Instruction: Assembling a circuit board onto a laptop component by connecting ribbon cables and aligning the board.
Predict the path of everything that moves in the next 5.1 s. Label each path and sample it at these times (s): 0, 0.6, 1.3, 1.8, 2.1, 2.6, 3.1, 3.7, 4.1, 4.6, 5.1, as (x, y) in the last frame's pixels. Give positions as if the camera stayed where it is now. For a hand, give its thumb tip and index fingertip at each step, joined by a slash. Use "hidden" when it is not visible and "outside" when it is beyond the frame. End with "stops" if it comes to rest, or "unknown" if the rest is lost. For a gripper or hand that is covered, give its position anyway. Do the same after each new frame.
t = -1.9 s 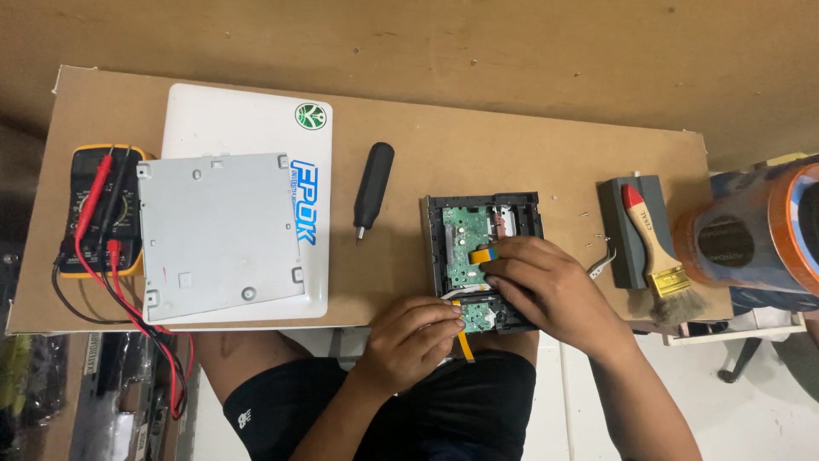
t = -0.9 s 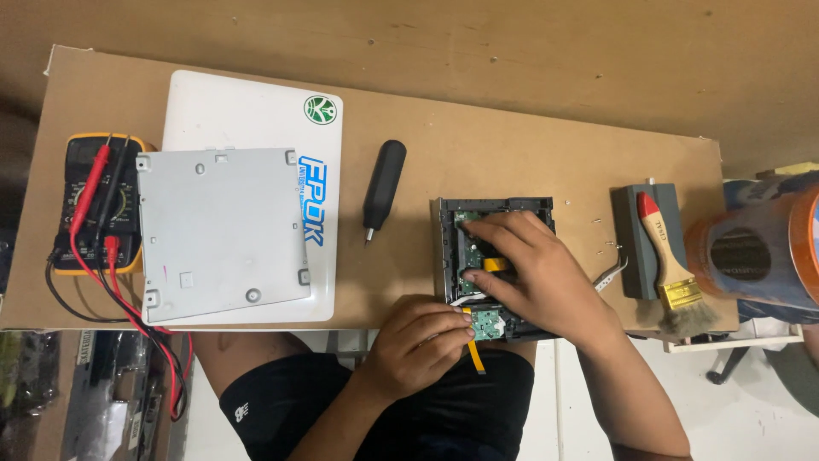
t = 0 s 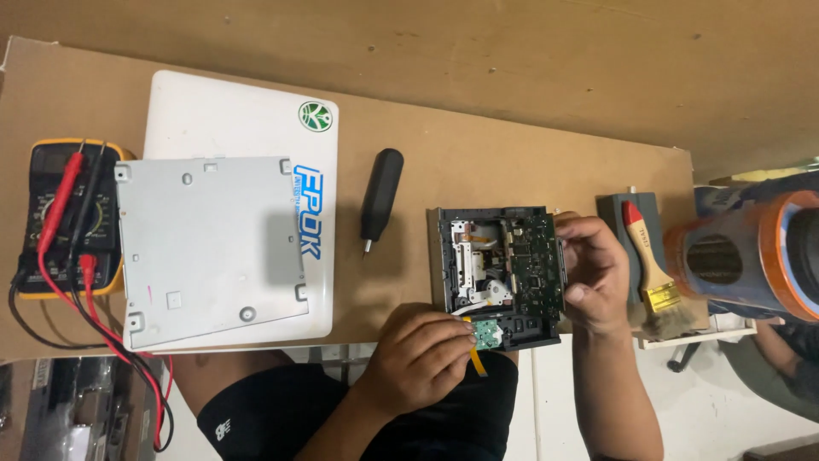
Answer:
green circuit board with orange and blue ribbon cable: (535, 265) (539, 254) (486, 259) (488, 262) (488, 262) (485, 263) (525, 250) (488, 253) (478, 251) stops
left hand: (471, 347)/(474, 343) (511, 371)/(490, 329) (474, 324)/(471, 312) (468, 323)/(477, 301) (465, 323)/(478, 300) (469, 325)/(478, 299) (469, 327)/(476, 302) (469, 326)/(475, 300) stops
right hand: (568, 289)/(563, 234) (562, 257)/(572, 229) (492, 265)/(496, 221) (496, 270)/(501, 218) (500, 263)/(500, 219) (500, 266)/(499, 218) (525, 235)/(518, 216) (491, 234)/(479, 228) (485, 232)/(471, 229) (484, 255)/(475, 238) (484, 276)/(475, 240)

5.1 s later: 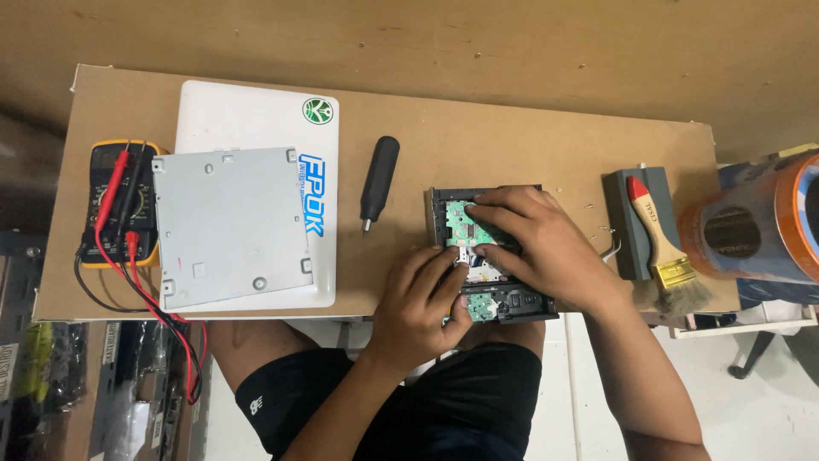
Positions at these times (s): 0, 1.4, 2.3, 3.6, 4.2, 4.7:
green circuit board with orange and blue ribbon cable: (472, 224) (603, 207) (574, 241) (534, 232) (496, 230) (490, 227)
left hand: (462, 295)/(469, 264) (463, 291)/(469, 264) (465, 296)/(459, 287) (467, 300)/(458, 297) (445, 254)/(440, 217) (443, 262)/(445, 218)
right hand: (478, 249)/(469, 214) (620, 233)/(602, 174) (582, 258)/(595, 233) (533, 234)/(558, 222) (490, 241)/(519, 205) (485, 237)/(510, 198)

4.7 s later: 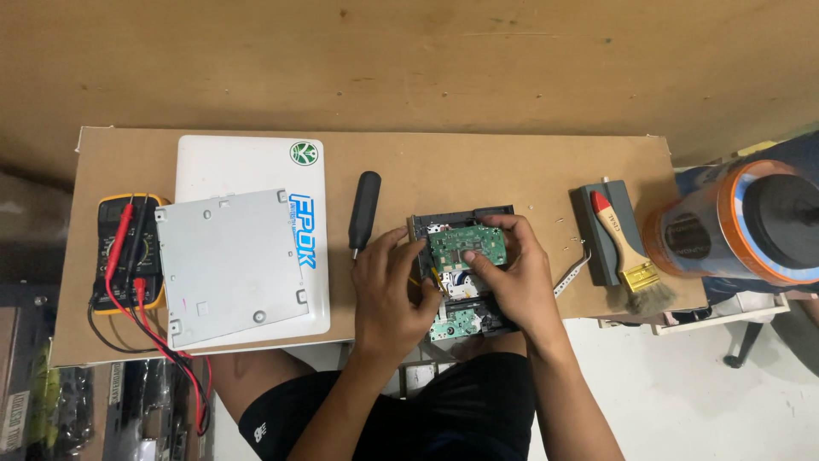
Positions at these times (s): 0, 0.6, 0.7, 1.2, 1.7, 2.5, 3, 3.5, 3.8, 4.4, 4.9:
green circuit board with orange and blue ribbon cable: (467, 247) (466, 243) (464, 243) (466, 243) (461, 242) (458, 238) (461, 240) (463, 241) (476, 270) (463, 248) (459, 246)
left hand: (427, 283)/(426, 242) (426, 281)/(426, 241) (425, 281)/(426, 243) (427, 281)/(426, 243) (428, 281)/(432, 250) (427, 281)/(433, 250) (429, 280)/(435, 251) (435, 280)/(439, 253) stops
right hand: (463, 257)/(483, 219) (462, 253)/(483, 218) (462, 251)/(482, 218) (473, 249)/(489, 219) (465, 249)/(483, 218) (484, 238)/(487, 214) (484, 248)/(494, 229) (485, 249)/(492, 232) (508, 262)/(506, 248) (499, 240)/(492, 230) (485, 279)/(487, 229)

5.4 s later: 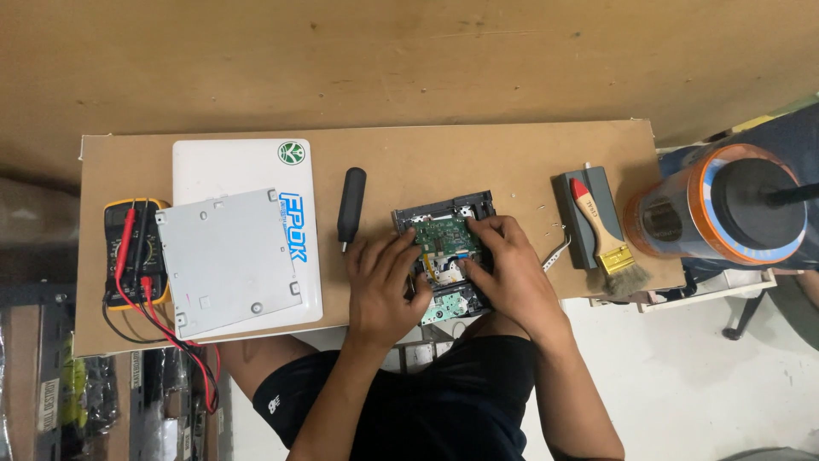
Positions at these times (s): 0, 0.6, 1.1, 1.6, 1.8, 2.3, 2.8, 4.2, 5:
green circuit board with orange and blue ribbon cable: (447, 237) (454, 233) (507, 230) (517, 239) (518, 240) (486, 262) (491, 231) (498, 242) (454, 251)
left hand: (421, 274)/(420, 252) (425, 279)/(424, 253) (429, 286)/(436, 258) (430, 283)/(435, 248) (432, 281)/(436, 233) (444, 274)/(451, 264) (437, 262)/(428, 229) (423, 276)/(425, 271) (434, 293)/(434, 292)
right hand: (465, 266)/(468, 223) (472, 263)/(482, 209) (516, 258)/(536, 216) (525, 270)/(542, 227) (524, 270)/(546, 227) (508, 283)/(521, 245) (517, 236)/(526, 221) (524, 249)/(540, 222) (484, 256)/(487, 227)

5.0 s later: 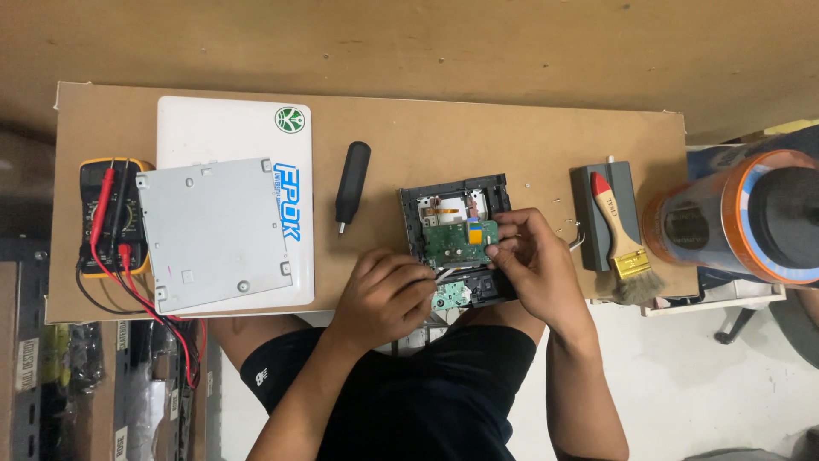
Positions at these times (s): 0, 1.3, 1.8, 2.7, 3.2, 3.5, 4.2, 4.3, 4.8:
green circuit board with orange and blue ribbon cable: (461, 243) (454, 241) (456, 241) (457, 236) (460, 236) (538, 212) (628, 240) (637, 250) (580, 251)
left hand: (436, 288)/(437, 287) (437, 305)/(452, 297) (431, 288)/(444, 281) (442, 279)/(434, 252) (443, 282)/(433, 249) (453, 310)/(447, 269) (449, 313)/(451, 294) (446, 311)/(449, 292) (444, 309)/(445, 289)
right hand: (492, 252)/(499, 220) (490, 242)/(484, 218) (490, 259)/(471, 214) (493, 259)/(478, 200) (493, 257)/(479, 201) (546, 248)/(589, 182) (621, 278)/(687, 243) (625, 283)/(692, 250) (581, 288)/(631, 250)

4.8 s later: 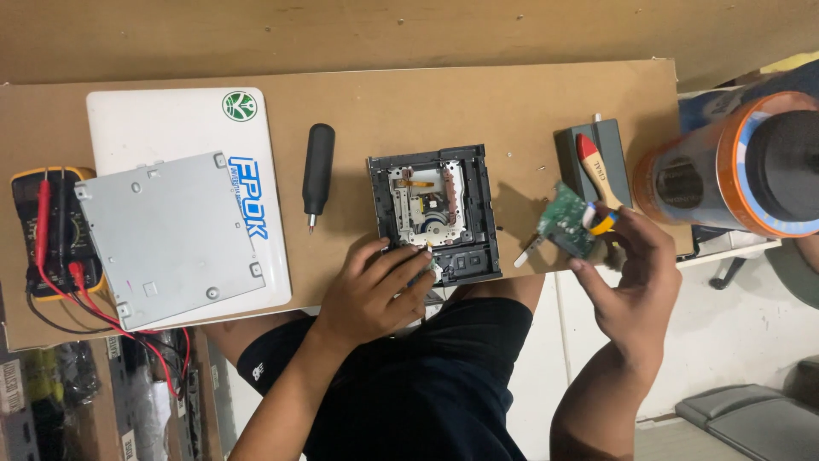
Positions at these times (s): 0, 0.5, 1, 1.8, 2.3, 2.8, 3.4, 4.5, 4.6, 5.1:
green circuit board with orange and blue ribbon cable: (572, 222) (542, 199) (511, 197) (479, 196) (441, 211) (434, 211) (435, 212) (463, 215) (471, 211) (528, 204)
left hand: (431, 295)/(431, 275) (431, 290)/(428, 273) (428, 274)/(426, 272) (425, 277)/(435, 271) (425, 276)/(432, 272) (427, 290)/(435, 272) (430, 296)/(439, 269) (406, 272)/(420, 236) (410, 281)/(428, 260) (423, 296)/(448, 269)
right hand: (575, 261)/(625, 216) (553, 232)/(590, 187) (522, 227)/(552, 176) (497, 226)/(517, 172) (471, 232)/(464, 181) (471, 234)/(456, 176) (466, 239)/(456, 172) (485, 244)/(502, 194) (490, 246)/(514, 194) (532, 246)/(575, 200)

